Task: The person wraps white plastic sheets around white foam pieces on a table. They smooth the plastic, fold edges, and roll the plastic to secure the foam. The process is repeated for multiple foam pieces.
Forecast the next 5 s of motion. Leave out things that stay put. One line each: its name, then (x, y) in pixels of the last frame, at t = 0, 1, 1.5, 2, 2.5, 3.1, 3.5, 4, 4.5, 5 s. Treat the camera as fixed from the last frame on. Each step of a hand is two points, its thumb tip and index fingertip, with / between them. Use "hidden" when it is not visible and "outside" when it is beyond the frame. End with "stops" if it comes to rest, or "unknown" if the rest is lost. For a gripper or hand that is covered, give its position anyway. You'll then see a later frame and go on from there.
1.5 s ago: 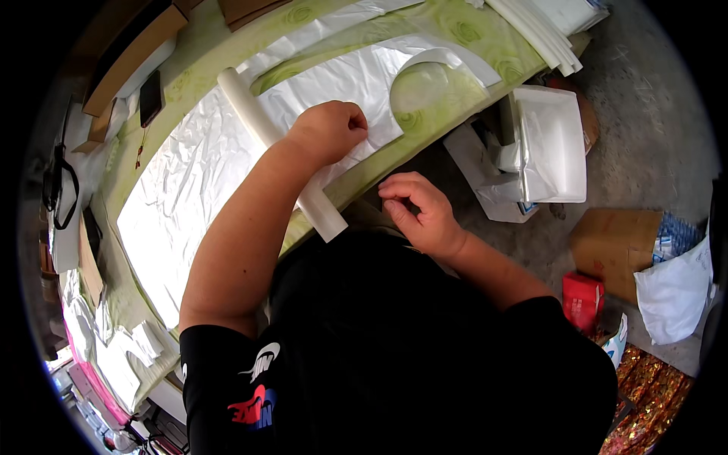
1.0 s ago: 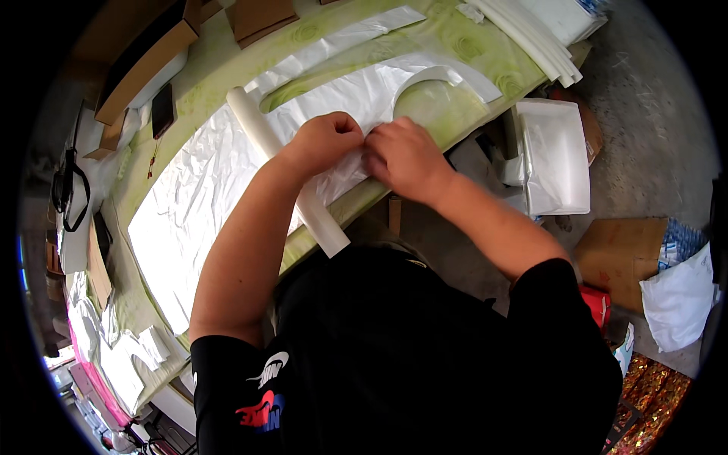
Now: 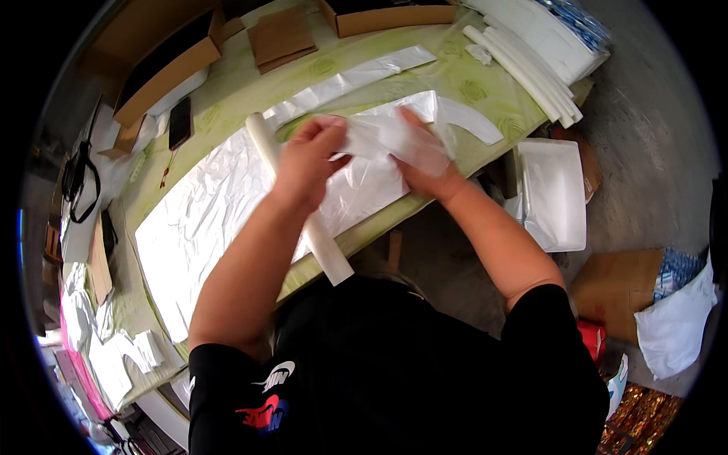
white roller tube: (296, 202) (296, 202) (296, 202) (295, 201) (281, 206) (242, 232) (239, 237) stops
white plastic apron sheet: (267, 188) (247, 230) (251, 225) (238, 223) (235, 226) (223, 229) (211, 250) (217, 244) (212, 242) (212, 237)
left hand: (340, 121)/(340, 124) (208, 217)/(225, 197) (219, 243)/(217, 236) (276, 204)/(264, 172) (282, 215)/(277, 175) (257, 248)/(247, 223) (238, 245)/(216, 222) (242, 250)/(246, 221) (243, 256)/(246, 227) (242, 260)/(247, 231)
right hand: (393, 154)/(403, 109) (367, 217)/(359, 207) (356, 219)/(345, 213) (339, 239)/(327, 233) (312, 257)/(299, 248) (272, 176)/(274, 145) (242, 243)/(231, 221) (374, 119)/(380, 99) (284, 223)/(262, 208) (368, 75)/(391, 59)

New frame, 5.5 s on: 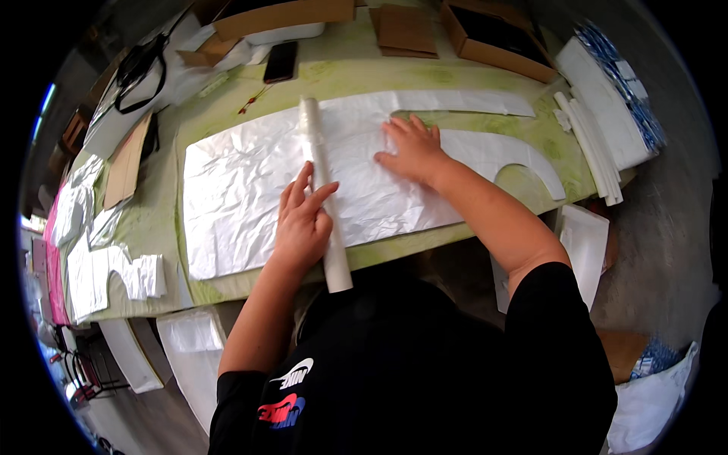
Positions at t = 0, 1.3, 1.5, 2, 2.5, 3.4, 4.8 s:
white roller tube: (323, 191) (260, 210) (243, 211) (209, 214) (187, 217) (314, 199) (446, 275)
white plastic apron sheet: (290, 191) (245, 198) (237, 207) (208, 209) (187, 209) (310, 193) (345, 192)
left hand: (318, 214)/(333, 187) (262, 207)/(270, 198) (237, 201)/(228, 186) (234, 215)/(206, 189) (211, 209)/(177, 188) (299, 148)/(272, 128) (289, 141)/(282, 139)
right hand: (381, 158)/(388, 127) (256, 273)/(247, 279) (286, 290)/(272, 290) (311, 301)/(299, 304) (327, 294)/(313, 296) (342, 256)/(336, 197) (502, 343)/(495, 318)

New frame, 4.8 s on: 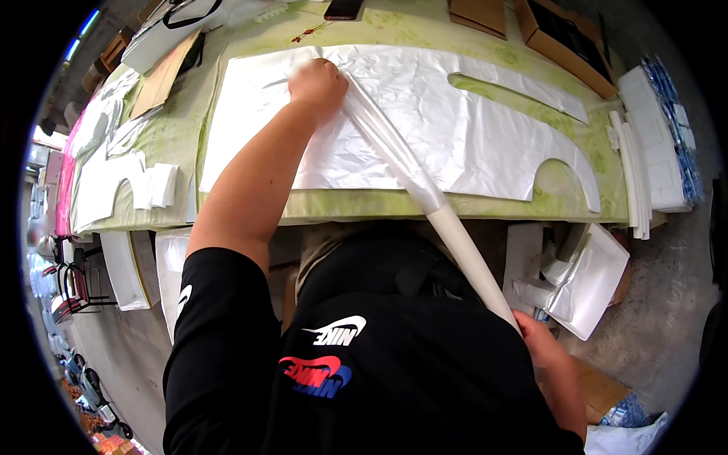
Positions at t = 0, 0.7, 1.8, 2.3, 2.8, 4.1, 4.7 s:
white roller tube: (466, 253) (419, 149) (465, 92) stops
white plastic apron sheet: (384, 142) (383, 183) (385, 196) (387, 201) (385, 136) (399, 182) (406, 161)
left hand: (340, 78)/(333, 75) (371, 216)/(404, 187) (378, 220)/(410, 217) (382, 205)/(387, 148) (371, 163)/(361, 126) (377, 194)/(397, 167) (386, 158)/(380, 152)
right hand: (501, 342)/(501, 313) (492, 199)/(492, 166) (414, 195)/(393, 165) (400, 184)/(396, 177) (396, 145)/(404, 149) (423, 201)/(416, 180) (420, 167)/(427, 171)

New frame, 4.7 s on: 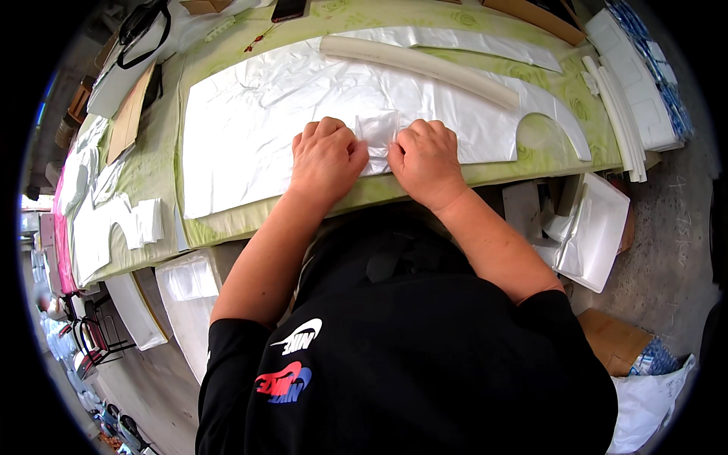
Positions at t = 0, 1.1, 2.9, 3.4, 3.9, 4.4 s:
white roller tube: (428, 65) (428, 65) (428, 65) (428, 65) (423, 65) (420, 105)
white plastic apron sheet: (378, 144) (353, 210) (128, 230) (129, 224) (136, 220) (136, 220)
left hand: (359, 146)/(352, 141) (344, 207)/(359, 209) (121, 227)/(112, 229) (118, 223)/(121, 218) (186, 150)/(164, 128) (426, 136)/(431, 102)
right hand: (395, 147)/(403, 151) (364, 198)/(363, 176) (417, 162)/(416, 154) (464, 152)/(461, 143) (495, 110)/(493, 83) (423, 197)/(445, 138)

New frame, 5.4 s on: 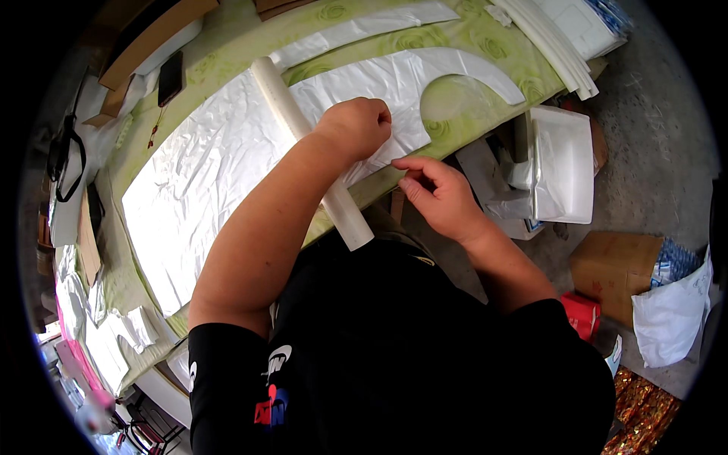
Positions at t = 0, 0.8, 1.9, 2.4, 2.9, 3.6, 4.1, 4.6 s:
white roller tube: (307, 146) (307, 146) (307, 146) (307, 146) (307, 146) (299, 150) (302, 160) (303, 159)
white plastic apron sheet: (267, 154) (282, 125) (265, 158) (256, 168) (262, 169) (253, 166) (250, 168) (247, 168)
left hand: (385, 128)/(379, 125) (421, 101)/(393, 82) (204, 169)/(176, 151) (282, 152)/(274, 133) (301, 150)/(281, 121) (285, 121)/(267, 94) (293, 132)/(269, 94) (288, 153)/(265, 111)
right hand: (403, 186)/(397, 167) (440, 35)/(470, 17) (443, 77)/(460, 45) (398, 164)/(383, 133) (395, 150)/(379, 121) (369, 241)/(350, 211) (383, 226)/(364, 220) (379, 232)/(362, 221)

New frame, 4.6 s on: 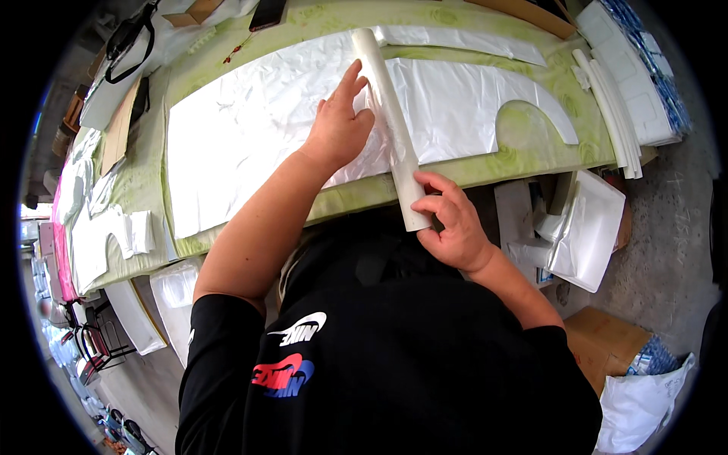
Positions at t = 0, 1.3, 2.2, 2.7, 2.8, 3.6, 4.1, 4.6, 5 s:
white roller tube: (394, 127) (347, 133) (333, 137) (307, 144) (296, 145) (205, 167) (173, 181) (235, 136) (291, 129)
white plastic apron sheet: (307, 123) (285, 130) (278, 128) (261, 128) (256, 129) (206, 152) (175, 165) (233, 125) (290, 122)
left hand: (367, 121)/(361, 74) (350, 130)/(355, 110) (307, 172)/(312, 156) (312, 120)/(329, 111) (293, 130)/(311, 121) (219, 145)/(213, 121) (190, 174)/(161, 156) (249, 115)/(210, 98) (285, 85)/(246, 72)
right hand: (425, 224)/(419, 206) (385, 135)/(389, 102) (300, 175)/(293, 149) (291, 177)/(281, 165) (300, 190)/(290, 181) (283, 258)/(277, 253) (294, 252)/(290, 248) (277, 217)/(262, 163) (323, 198)/(312, 140)

